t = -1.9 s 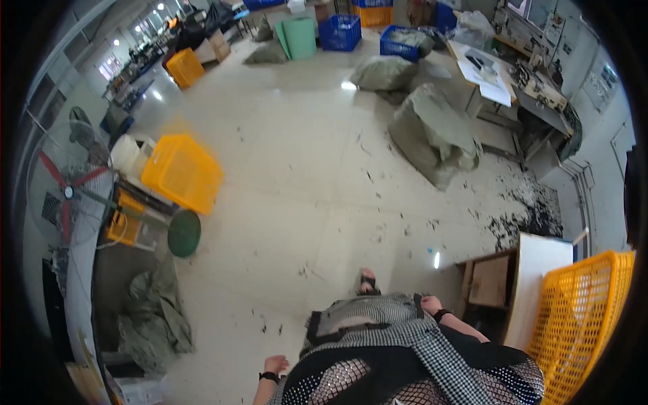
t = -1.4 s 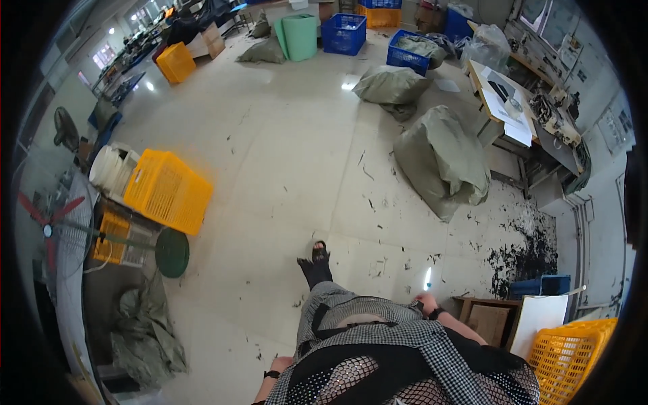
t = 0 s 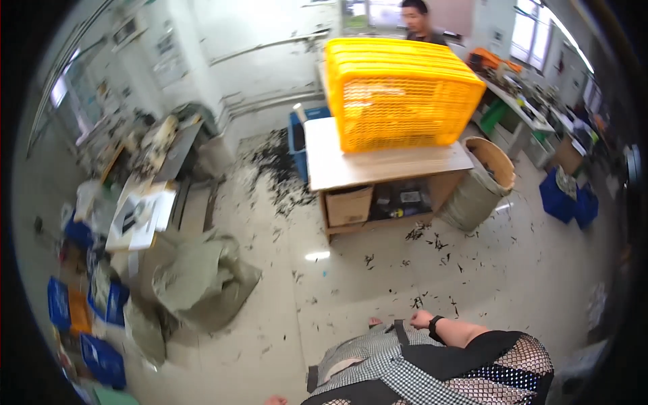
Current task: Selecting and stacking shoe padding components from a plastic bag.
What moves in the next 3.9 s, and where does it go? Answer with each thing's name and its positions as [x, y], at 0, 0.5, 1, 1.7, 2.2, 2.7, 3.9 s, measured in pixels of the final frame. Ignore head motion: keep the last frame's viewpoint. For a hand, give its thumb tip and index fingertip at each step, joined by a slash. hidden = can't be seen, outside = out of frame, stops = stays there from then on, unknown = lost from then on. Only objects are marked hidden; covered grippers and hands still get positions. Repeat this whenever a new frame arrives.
left hand: [286, 404]/[280, 399] [298, 341]/[297, 325] [301, 282]/[305, 266] [370, 258]/[370, 245] [389, 266]/[384, 254] [422, 270]/[414, 259] [410, 270]/[404, 260]
right hand: [409, 324]/[411, 326] [433, 306]/[435, 311] [419, 353]/[420, 351] [475, 248]/[474, 252] [475, 214]/[476, 219] [473, 187]/[473, 190] [474, 191]/[473, 194]

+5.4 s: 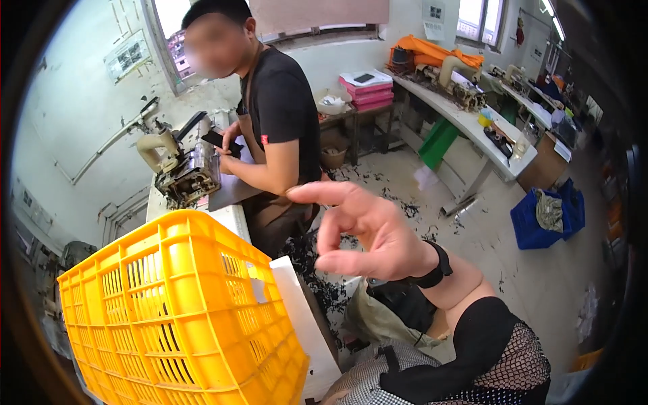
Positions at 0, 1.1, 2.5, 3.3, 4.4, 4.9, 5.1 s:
right hand: [324, 270]/[299, 194] [288, 300]/[262, 269] [282, 345]/[239, 306] [307, 390]/[309, 383] outside outside outside

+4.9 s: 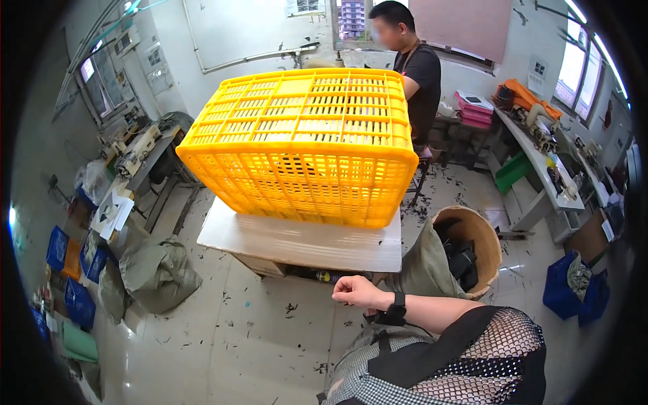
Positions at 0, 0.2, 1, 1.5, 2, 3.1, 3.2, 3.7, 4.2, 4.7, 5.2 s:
left hand: outside outside/[315, 404] outside outside outside outside outside [140, 398]/[143, 398] [100, 370]/[102, 371] [82, 335]/[83, 336] [76, 312]/[78, 314]
right hand: [333, 297]/[338, 297] [348, 293]/[351, 293] [369, 298]/[371, 297] [343, 316]/[346, 315] [340, 314]/[347, 310] [160, 331]/[164, 331] [160, 331]/[164, 331] [112, 316]/[114, 315] [102, 309]/[103, 310] [85, 278]/[86, 279] [81, 266]/[82, 266]

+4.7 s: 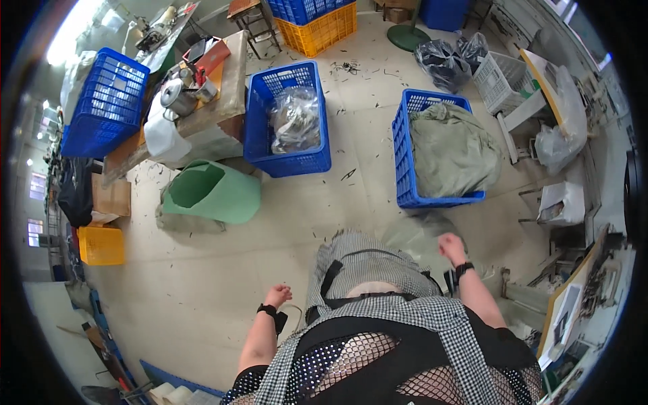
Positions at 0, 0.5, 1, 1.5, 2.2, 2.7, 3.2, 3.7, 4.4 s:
left hand: [287, 288]/[289, 287] [297, 199]/[299, 203] [300, 103]/[303, 105] [315, 91]/[317, 93] [261, 11]/[261, 13] outside outside outside [70, 68]/[54, 82]
right hand: [440, 243]/[439, 246] [429, 163]/[430, 165] [431, 101]/[434, 105] [387, 32]/[389, 34] outside outside outside [169, 2]/[166, 6] [157, 19]/[154, 22]

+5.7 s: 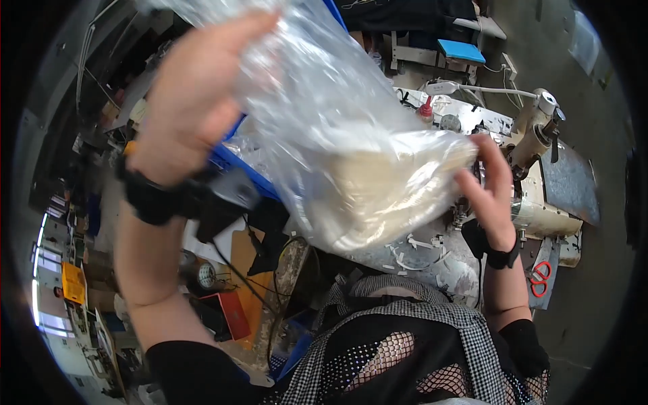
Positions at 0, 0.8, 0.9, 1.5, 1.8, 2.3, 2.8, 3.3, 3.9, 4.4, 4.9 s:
clear plastic bag: [349, 147] [386, 204] [388, 204] [382, 209] [365, 207] [377, 223] [392, 222] [383, 219] stops
stack of white padding pieces: [370, 208] [384, 249] [385, 249] [355, 204] [355, 204] [355, 204] [355, 204] [355, 204] [355, 204] [363, 205] [363, 213]
stack of tan padding pieces: [364, 172] [355, 170] [357, 170] [409, 195] [409, 195] [409, 195] [409, 195] [409, 195] [409, 195] [410, 204] [412, 201]
left hand: [279, 22]/[286, 26] [346, 234]/[339, 220] [350, 230]/[344, 216] [336, 190]/[332, 186] [264, 166]/[264, 172] [384, 262]/[380, 245] [331, 189]/[332, 187] [357, 228]/[360, 223] [356, 226]/[366, 221] [349, 211]/[359, 184] [351, 228]/[365, 189]
right hand: [456, 177]/[465, 145] [429, 240]/[425, 235] [430, 243]/[427, 237] [491, 213]/[493, 195] [466, 221]/[466, 220] [413, 280]/[423, 279] [443, 248]/[442, 222] [414, 253]/[409, 245] [411, 249]/[404, 236] [403, 223]/[422, 197] [401, 227]/[421, 187]

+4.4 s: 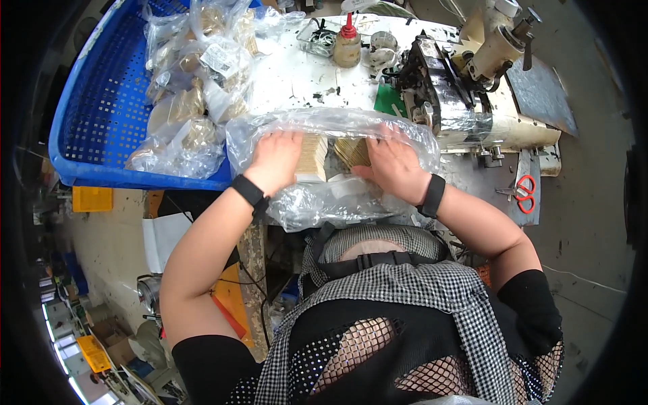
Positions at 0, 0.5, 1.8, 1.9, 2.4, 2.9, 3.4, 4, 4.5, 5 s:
clear plastic bag: [332, 170] [330, 171] [305, 159] [295, 159] [294, 173] [292, 162] [284, 179] [265, 177] stops
stack of white padding pieces: [306, 159] [308, 168] [242, 152] [221, 155] [208, 165] [293, 182] [246, 174] [263, 156] [398, 209] [410, 211]
stack of tan padding pieces: [356, 152] [358, 145] [324, 55] [308, 69] [265, 97] [272, 51] [268, 50] [283, 90] [292, 115] [292, 115]
thin rubber band: hidden hidden [240, 149] [213, 147] [252, 166] [288, 183] [277, 165] [257, 131] [426, 181] [469, 139]
left hand: [290, 172]/[293, 137] [297, 193]/[300, 142] [244, 179]/[209, 141] [230, 174]/[200, 143] [170, 176]/[177, 141] [279, 176]/[287, 154] [224, 168]/[227, 143] [217, 137]/[248, 109] [412, 209]/[412, 175] [425, 216]/[432, 181]
right hand: [357, 168]/[372, 132] [356, 172]/[368, 122] [348, 52]/[328, 51] [320, 67]/[318, 59] [260, 96]/[279, 91] [289, 28]/[281, 37] [283, 17]/[270, 36] [300, 157]/[281, 125] [448, 176]/[446, 175] [472, 142]/[472, 142]

